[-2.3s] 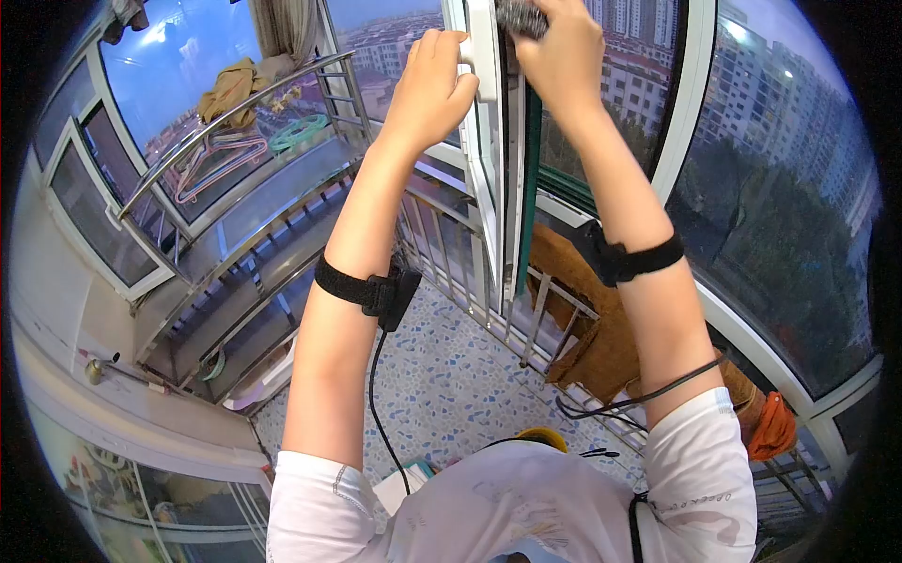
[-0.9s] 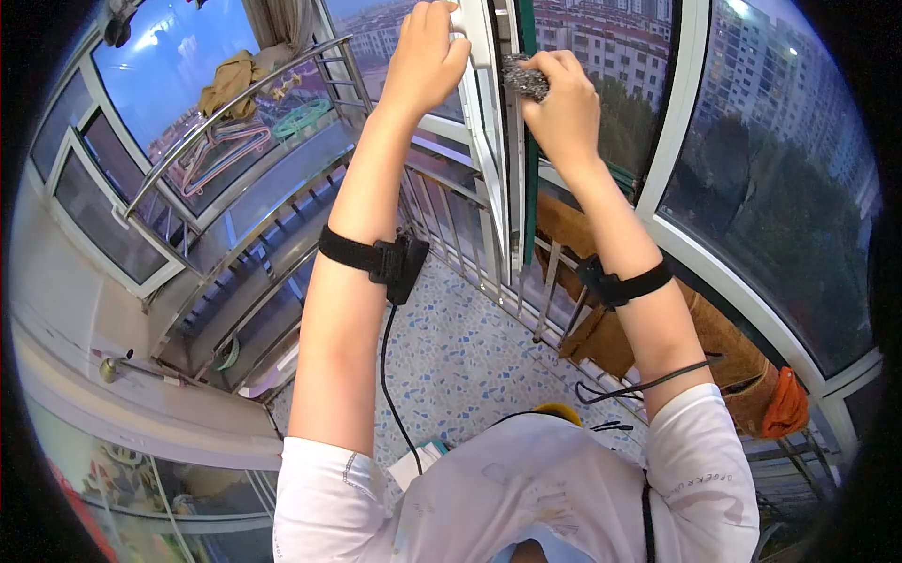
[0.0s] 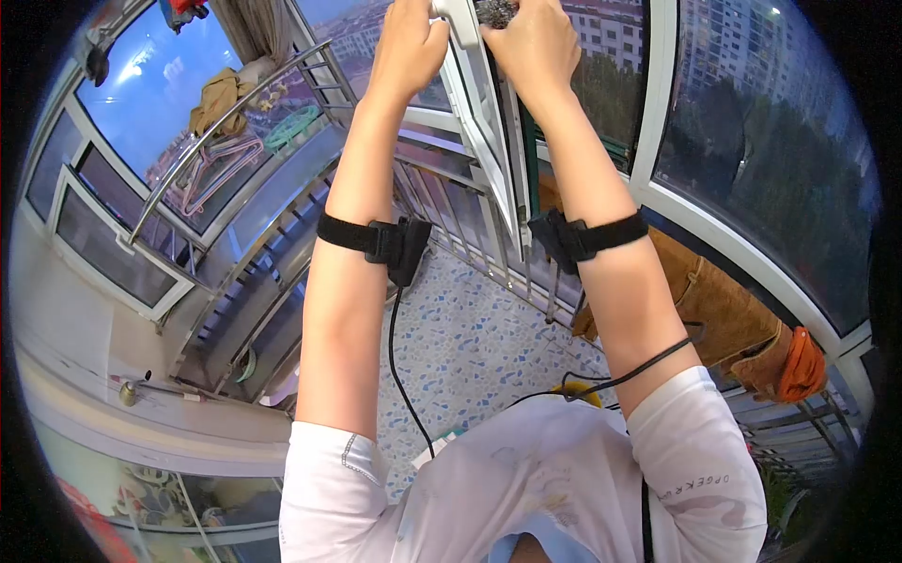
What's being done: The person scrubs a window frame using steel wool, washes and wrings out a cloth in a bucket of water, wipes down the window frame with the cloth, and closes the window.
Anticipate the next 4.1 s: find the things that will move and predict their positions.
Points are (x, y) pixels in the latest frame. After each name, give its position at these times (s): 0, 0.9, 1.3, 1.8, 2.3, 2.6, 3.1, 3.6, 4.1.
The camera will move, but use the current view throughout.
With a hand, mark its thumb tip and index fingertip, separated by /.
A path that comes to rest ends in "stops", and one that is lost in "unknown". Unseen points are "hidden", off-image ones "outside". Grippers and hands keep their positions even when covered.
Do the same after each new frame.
steel wool scrubber: (495, 11) (510, 12) (577, 18) outside outside outside outside outside (512, 24)
left hand: (434, 21)/outside (452, 18)/outside (462, 10)/outside (456, 18)/outside (439, 25)/outside (441, 24)/outside (440, 21)/outside (440, 25)/outside (435, 28)/outside
right hand: (500, 13)/(516, 10) (510, 14)/(529, 9) (584, 25)/(596, 11) outside outside outside outside outside (510, 32)/(505, 5)

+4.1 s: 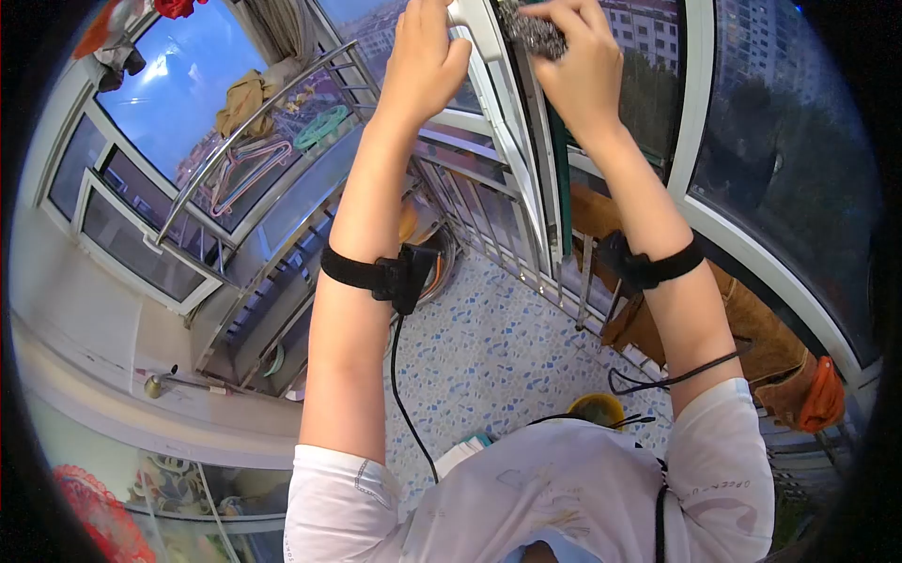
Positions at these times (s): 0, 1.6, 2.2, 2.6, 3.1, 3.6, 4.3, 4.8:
steel wool scrubber: (537, 34) (594, 250) (561, 247) (571, 225) (569, 224) (564, 237) (580, 282) (561, 244)
left hand: (452, 39)/(447, 3) (488, 63)/(447, 6) (561, 167)/(512, 127) (570, 165)/(514, 124) (572, 169)/(527, 123) (567, 171)/(519, 121) (551, 168)/(512, 126) (550, 170)/(514, 126)
right hand: (536, 42)/(528, 11) (589, 255)/(599, 231) (561, 253)/(566, 234) (573, 238)/(578, 211) (568, 233)/(574, 208) (561, 249)/(567, 227) (576, 282)/(592, 263) (558, 244)/(568, 228)

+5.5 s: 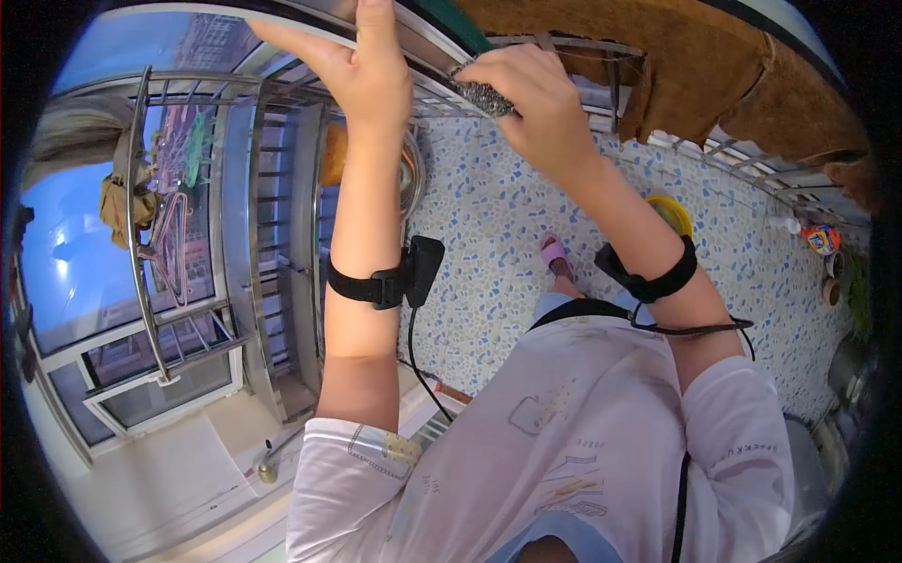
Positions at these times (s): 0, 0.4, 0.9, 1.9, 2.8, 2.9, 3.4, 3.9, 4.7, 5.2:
steel wool scrubber: (483, 93) (466, 66) (467, 84) (487, 93) (476, 89) (479, 93) (472, 95) (474, 98) (462, 81) (472, 90)
right hand: (494, 95)/(470, 76) (468, 66)/(459, 42) (474, 94)/(452, 70) (498, 99)/(481, 79) (488, 87)/(456, 59) (498, 94)/(464, 71) (494, 100)/(454, 79) (499, 107)/(455, 84) (487, 88)/(438, 69) (498, 91)/(446, 69)

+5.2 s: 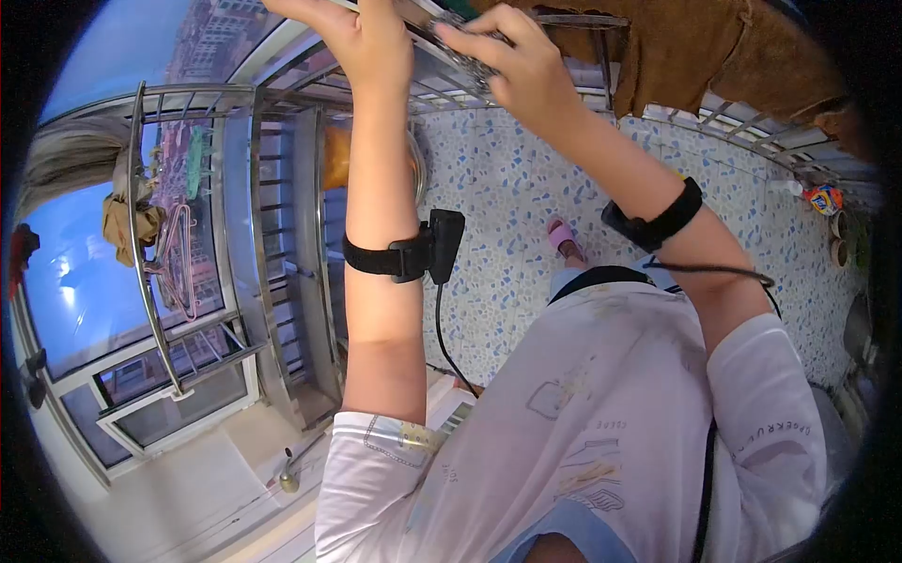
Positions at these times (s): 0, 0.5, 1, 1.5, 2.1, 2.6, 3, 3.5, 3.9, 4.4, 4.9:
steel wool scrubber: (468, 51) (474, 62) (592, 46) (489, 59) (479, 54) (540, 95) (499, 46) (520, 57) (493, 45) (495, 43) (512, 47)
right hand: (493, 52)/(442, 31) (495, 61)/(457, 47) (584, 44)/outside (497, 61)/(481, 35) (488, 52)/(490, 37) (527, 76)/(541, 61) (486, 41)/(508, 34) (497, 49)/(520, 51) (479, 37)/(500, 35) (482, 36)/(505, 31) (507, 51)/(525, 44)

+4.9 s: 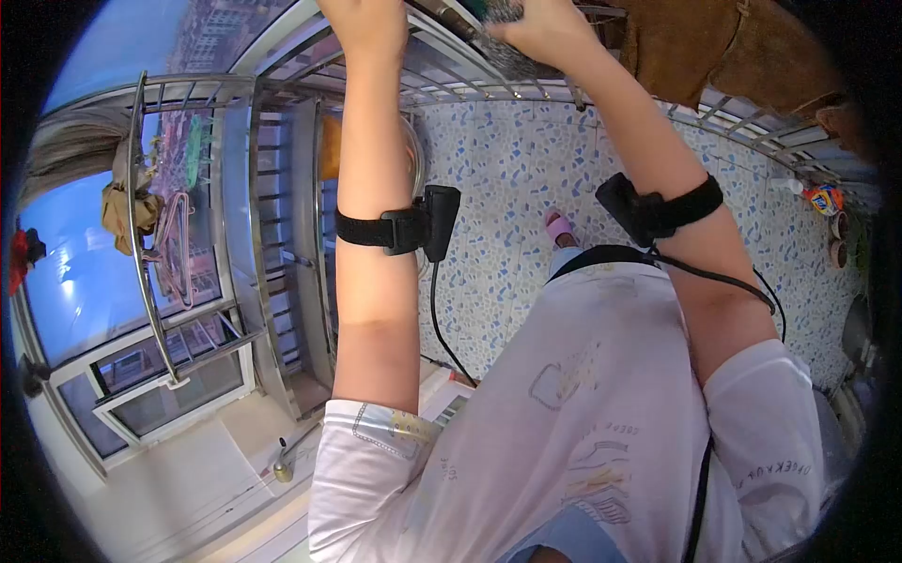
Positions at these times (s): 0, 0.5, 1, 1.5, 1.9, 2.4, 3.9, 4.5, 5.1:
steel wool scrubber: (505, 31) (561, 67) (479, 38) (490, 37) (522, 81) (480, 29) (658, 210) (667, 218) (671, 223)
right hand: (499, 35)/(517, 29) (544, 56)/(550, 45) (488, 26)/(492, 11) (481, 26)/(496, 14) (504, 47)/(511, 51) (475, 32)/(489, 17) (655, 208)/(662, 203) (655, 220)/(659, 219) (670, 219)/(676, 219)

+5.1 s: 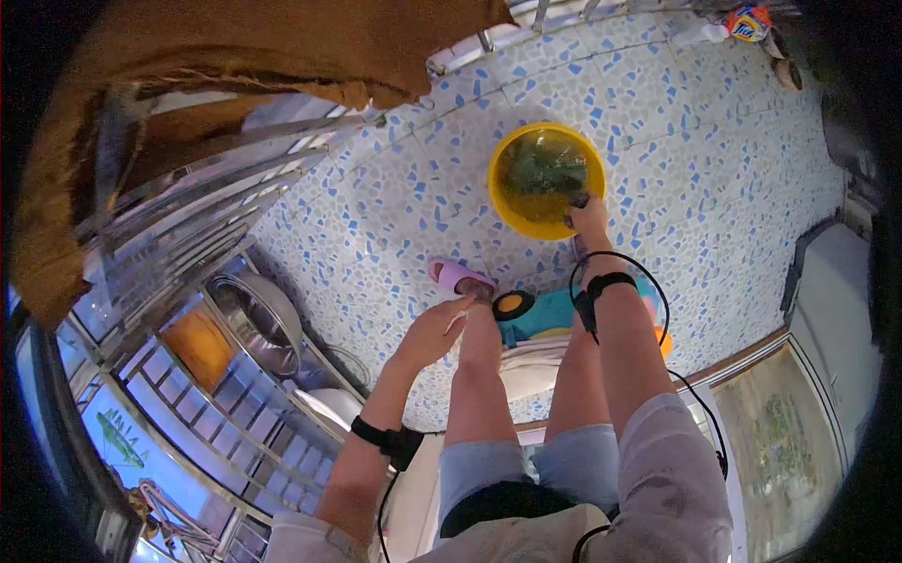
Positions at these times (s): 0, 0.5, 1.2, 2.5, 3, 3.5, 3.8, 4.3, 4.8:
steel wool scrubber: (576, 208) (578, 212) (553, 187) hidden (104, 444) hidden hidden (153, 478) hidden
left hand: (464, 315)/(472, 291) (419, 383)/(432, 347) unknown
right hand: (571, 205)/(580, 196) (557, 207)/(562, 183) (508, 151)/(531, 124) unknown

